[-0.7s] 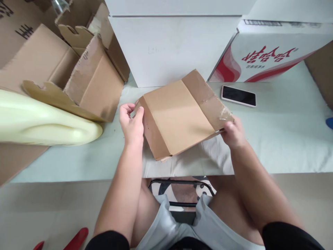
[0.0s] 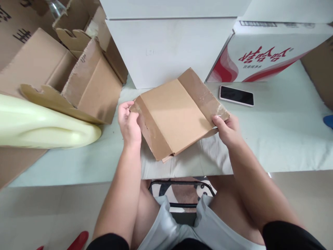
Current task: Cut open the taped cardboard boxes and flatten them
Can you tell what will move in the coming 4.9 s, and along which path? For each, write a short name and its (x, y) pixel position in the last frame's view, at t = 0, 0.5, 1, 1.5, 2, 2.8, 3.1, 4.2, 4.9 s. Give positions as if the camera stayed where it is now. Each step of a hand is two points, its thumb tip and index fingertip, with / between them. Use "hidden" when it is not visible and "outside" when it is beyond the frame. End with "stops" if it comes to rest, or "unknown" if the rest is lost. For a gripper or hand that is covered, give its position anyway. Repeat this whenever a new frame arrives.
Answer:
left hand: (139, 113)/(132, 106) (139, 117)/(136, 106) (138, 118)/(134, 107) (138, 116)/(135, 108) (139, 116)/(135, 109) (139, 116)/(136, 111) (139, 115)/(135, 111) (138, 115)/(134, 111) (134, 120)/(125, 102)
right hand: (212, 115)/(211, 121) (214, 115)/(212, 122) (213, 116)/(212, 122) (210, 116)/(211, 121) (208, 118)/(209, 121) (208, 119)/(209, 122) (207, 119)/(208, 122) (206, 119)/(208, 122) (210, 119)/(212, 123)

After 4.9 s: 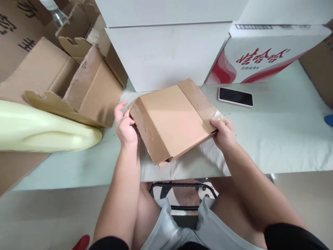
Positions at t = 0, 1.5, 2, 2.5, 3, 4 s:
small brown cardboard box: (174, 121) (172, 126) (168, 113) (166, 104) (170, 100) (154, 105)
right hand: (209, 120)/(211, 124) (218, 112)/(215, 123) (214, 114)/(218, 108) (196, 130)/(202, 112) (192, 130)/(198, 110) (181, 154)/(171, 141)

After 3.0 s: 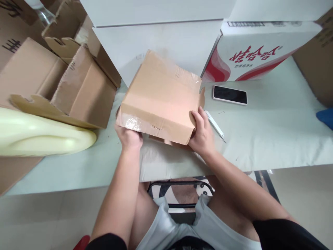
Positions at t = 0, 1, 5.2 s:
small brown cardboard box: (162, 101) (147, 107) (155, 120)
left hand: (132, 111)/(130, 104) (94, 109)/(121, 99) unknown
right hand: (187, 130)/(192, 110) (177, 154)/(166, 141) (201, 124)/(200, 124)

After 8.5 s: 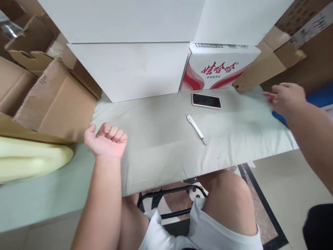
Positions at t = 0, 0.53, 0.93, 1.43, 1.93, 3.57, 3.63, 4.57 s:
small taped cardboard box: (36, 104) (36, 104) (60, 98) (135, 132) (146, 155) (156, 113) (159, 113) (149, 131)
left hand: (96, 120)/(102, 135) outside/(35, 168) outside outside (77, 129)/(92, 128) unknown
right hand: (268, 90)/(277, 87) (117, 124)/(105, 121) (66, 115)/(64, 119) (147, 133)/(144, 143) (167, 184)/(165, 150) (174, 159)/(164, 138) (178, 155)/(170, 133) (189, 131)/(193, 123)

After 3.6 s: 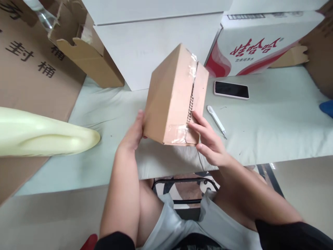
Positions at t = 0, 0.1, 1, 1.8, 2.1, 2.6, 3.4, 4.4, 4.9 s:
small taped cardboard box: (176, 101) (178, 101) (166, 120) stops
white utility knife: (216, 120) (216, 120) (214, 117) (214, 140) (214, 169) (203, 173) (205, 168) (204, 169) (210, 159)
right hand: (196, 148)/(188, 126) (201, 144)/(195, 121) (209, 122)/(213, 113) unknown

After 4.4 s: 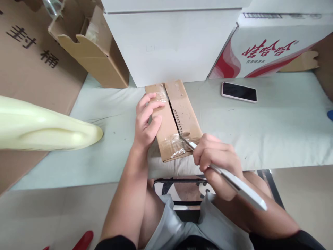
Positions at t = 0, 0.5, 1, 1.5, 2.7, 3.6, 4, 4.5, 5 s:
small taped cardboard box: (174, 120) (174, 120) (175, 120) (175, 120) (166, 108) (171, 106) stops
white utility knife: (226, 175) (235, 164) (258, 158) (205, 125) (198, 140) (198, 140) (198, 140) (198, 140) (205, 121)
left hand: (160, 116)/(164, 107) (160, 116)/(163, 107) (160, 116)/(163, 107) (160, 115)/(163, 106) (136, 106)/(138, 95) (155, 110)/(156, 94) (154, 111)/(154, 91) (156, 111)/(157, 96) (158, 116)/(165, 101)
right hand: (204, 166)/(211, 176) (208, 164)/(217, 174) (226, 151)/(232, 165) (206, 131)/(198, 128) (199, 132)/(200, 119) (197, 130)/(200, 119) (196, 130)/(201, 119) (193, 134)/(192, 131) (199, 132)/(197, 131)

